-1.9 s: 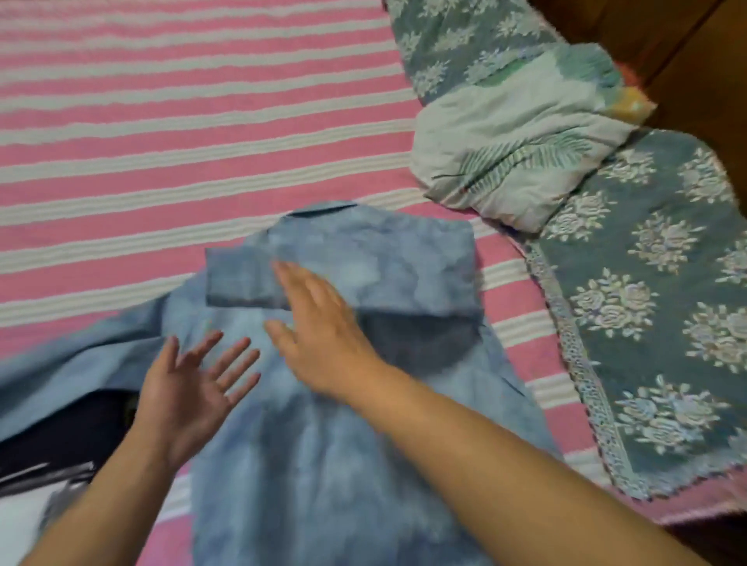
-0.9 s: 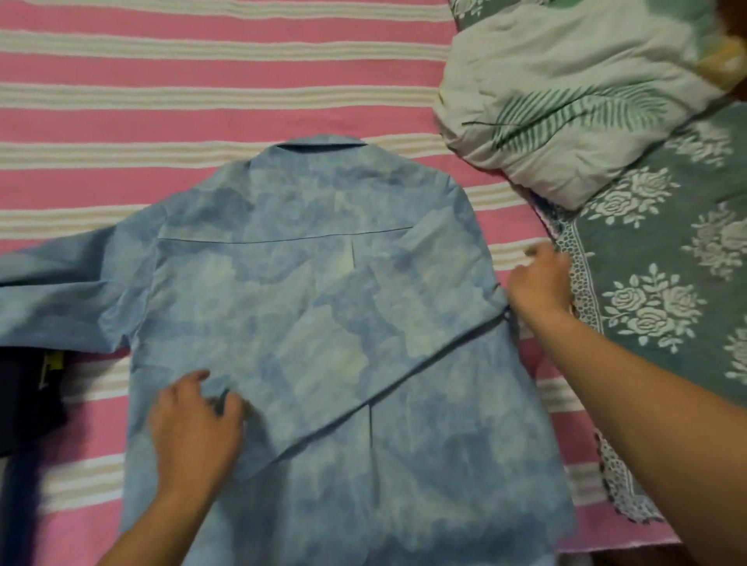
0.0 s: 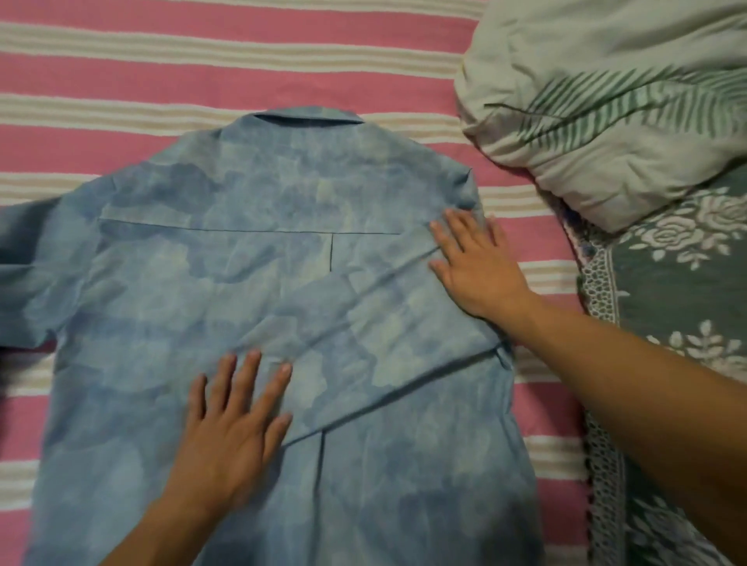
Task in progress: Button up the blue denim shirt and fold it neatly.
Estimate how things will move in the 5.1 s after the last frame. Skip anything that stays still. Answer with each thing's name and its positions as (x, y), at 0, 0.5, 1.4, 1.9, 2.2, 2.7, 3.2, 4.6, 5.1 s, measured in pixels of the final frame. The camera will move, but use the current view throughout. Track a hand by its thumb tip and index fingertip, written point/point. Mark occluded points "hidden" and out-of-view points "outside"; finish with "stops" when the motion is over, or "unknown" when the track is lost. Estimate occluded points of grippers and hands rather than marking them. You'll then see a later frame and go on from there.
blue denim shirt: (292, 356) (308, 394) (378, 425) (343, 387) (331, 400) (312, 398) (300, 389) outside outside
left hand: (281, 411)/(274, 368) (374, 403)/(367, 377) (511, 363)/(511, 362) (342, 547)/(351, 507) (300, 545)/(287, 509) outside outside outside outside
right hand: (433, 254)/(437, 222) outside outside outside outside outside (538, 551)/(540, 565) outside outside

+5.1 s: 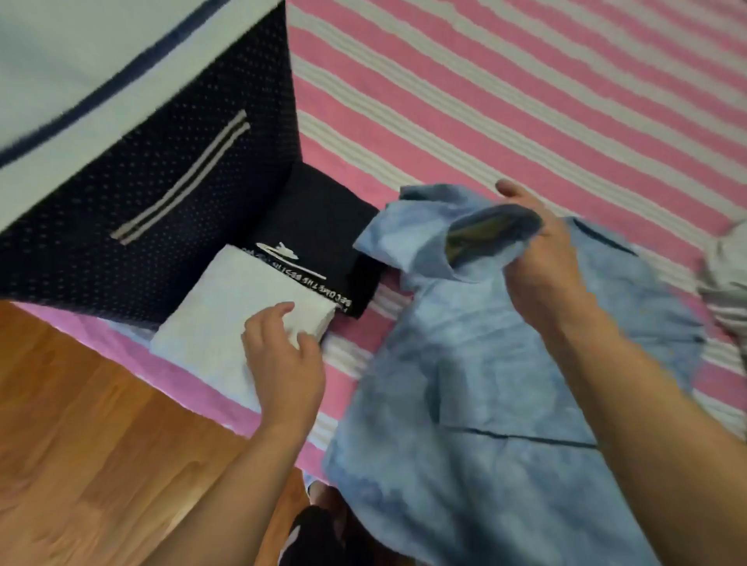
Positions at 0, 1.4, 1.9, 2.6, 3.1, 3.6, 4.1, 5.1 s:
blue denim shirt: (519, 385) (525, 375) (511, 371) (523, 375) (530, 388) (524, 375) (517, 377) (587, 424)
left hand: (300, 335)/(292, 304) (422, 306)/(419, 313) (430, 299)/(430, 290) (415, 294)/(421, 269) (417, 299)/(419, 285) (450, 301)/(445, 271) (462, 302)/(447, 270) (623, 406)/(605, 394)
right hand: (492, 210)/(486, 193) (501, 211)/(495, 204) (475, 208)/(466, 209) (562, 340)/(567, 336) (584, 408)/(592, 418) (456, 237)/(466, 212) (530, 361)/(539, 333) (697, 505)/(706, 506)

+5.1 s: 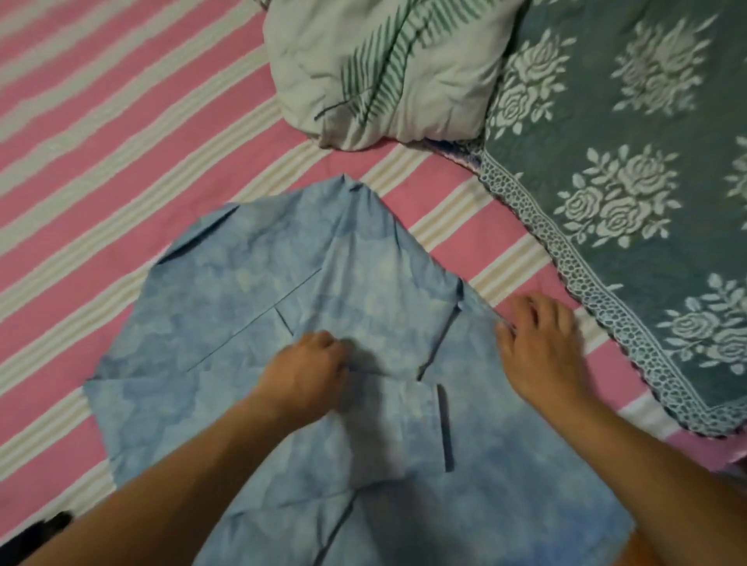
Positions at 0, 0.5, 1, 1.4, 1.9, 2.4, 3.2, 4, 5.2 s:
blue denim shirt: (362, 414) (375, 366) (387, 397) (392, 392) (400, 384) (399, 383) (286, 508) (294, 479) (286, 432)
left hand: (349, 372)/(355, 350) (403, 214)/(413, 182) (410, 239)/(413, 236) (465, 277)/(470, 269) (487, 263)/(482, 250) (412, 222)/(425, 218) (210, 296)/(227, 287) (348, 382)/(350, 335) (238, 429)/(207, 405)
right hand: (509, 323)/(521, 302) (503, 322)/(512, 296) (578, 393)/(588, 413) (569, 388)/(577, 399) (574, 391)/(582, 397) (576, 397)/(591, 413) outside outside (249, 296)/(242, 255)

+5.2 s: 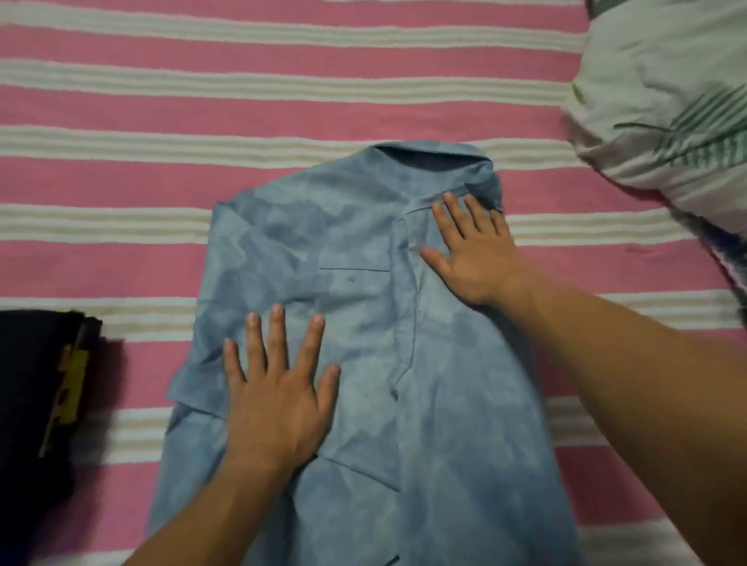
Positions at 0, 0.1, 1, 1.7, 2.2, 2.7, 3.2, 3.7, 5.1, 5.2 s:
blue denim shirt: (373, 408) (371, 405) (371, 384) (358, 407) (347, 432) (339, 444) (340, 436) (353, 489) (453, 400) (452, 404)
left hand: (328, 369)/(308, 322) (330, 368)/(310, 321) (327, 365)/(304, 323) (402, 400)/(386, 435) (443, 430)/(404, 389) (447, 425)/(410, 382) outside outside outside outside
right hand: (427, 246)/(439, 202) (424, 244)/(439, 200) (436, 169)/(441, 155) (394, 204)/(402, 202) (413, 207)/(408, 165) (386, 253)/(371, 204) (259, 264)/(187, 244) (241, 256)/(229, 250) (482, 320)/(479, 315) (484, 348)/(484, 344)

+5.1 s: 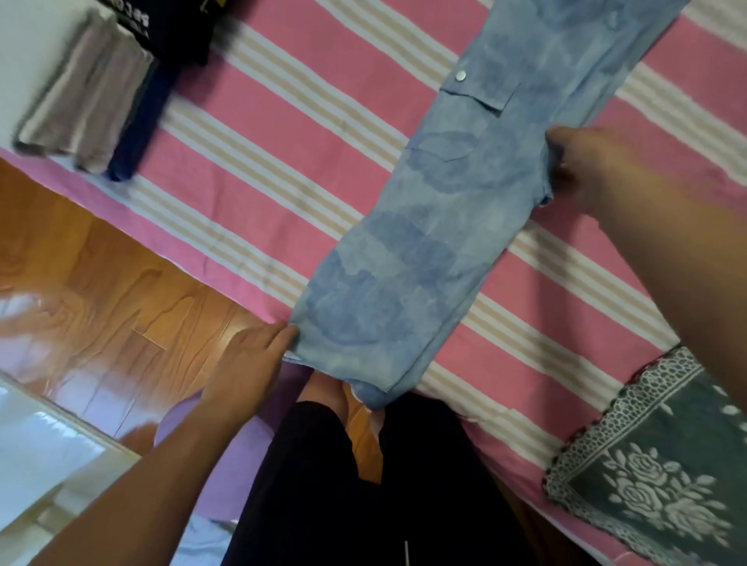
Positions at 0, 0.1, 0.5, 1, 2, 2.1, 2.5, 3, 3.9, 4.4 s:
blue denim shirt: (473, 175) (469, 177) (453, 200) (460, 190) (473, 174) (480, 170) (493, 153) (494, 145) (489, 152) (472, 176)
left hand: (268, 359)/(289, 334) (264, 355)/(285, 339) (251, 369)/(243, 368) (316, 381)/(338, 337) (480, 177)/(476, 155) (523, 104)/(535, 68) (549, 68)/(569, 14) (566, 53)/(598, 16) (479, 104)/(508, 44) (293, 331)/(348, 327)
right hand: (540, 133)/(539, 135) (523, 154)/(524, 158) (521, 179)/(519, 178) (453, 286)/(457, 286) (587, 114)/(608, 111) (612, 74)/(634, 75) (616, 52)/(621, 63) (596, 46)/(633, 16) (525, 137)/(559, 88) (387, 405)/(378, 346)

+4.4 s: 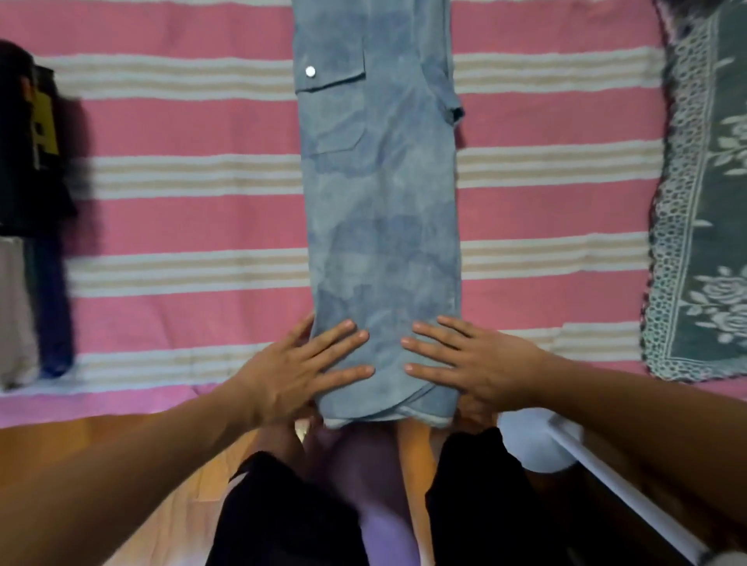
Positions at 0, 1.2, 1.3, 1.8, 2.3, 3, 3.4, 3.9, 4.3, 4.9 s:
blue denim shirt: (379, 146) (374, 147) (376, 147) (380, 145) (377, 177) (368, 144) (364, 133) (370, 142) (374, 132) (375, 148)
left hand: (321, 397)/(367, 357) (385, 286)/(383, 239) (387, 284)/(384, 235) (316, 325)/(347, 263) (313, 313)/(343, 284) (387, 238)/(382, 191) (389, 211)/(380, 170) (342, 212)/(334, 166) (335, 140)/(337, 105) (327, 9)/outside
right hand: (455, 403)/(407, 354) (412, 300)/(417, 253) (409, 323)/(405, 255) (454, 325)/(419, 251) (452, 300)/(423, 276) (450, 212)/(450, 244) (409, 178)/(421, 127) (404, 212)/(414, 165) (392, 110)/(386, 49) (405, 40)/outside

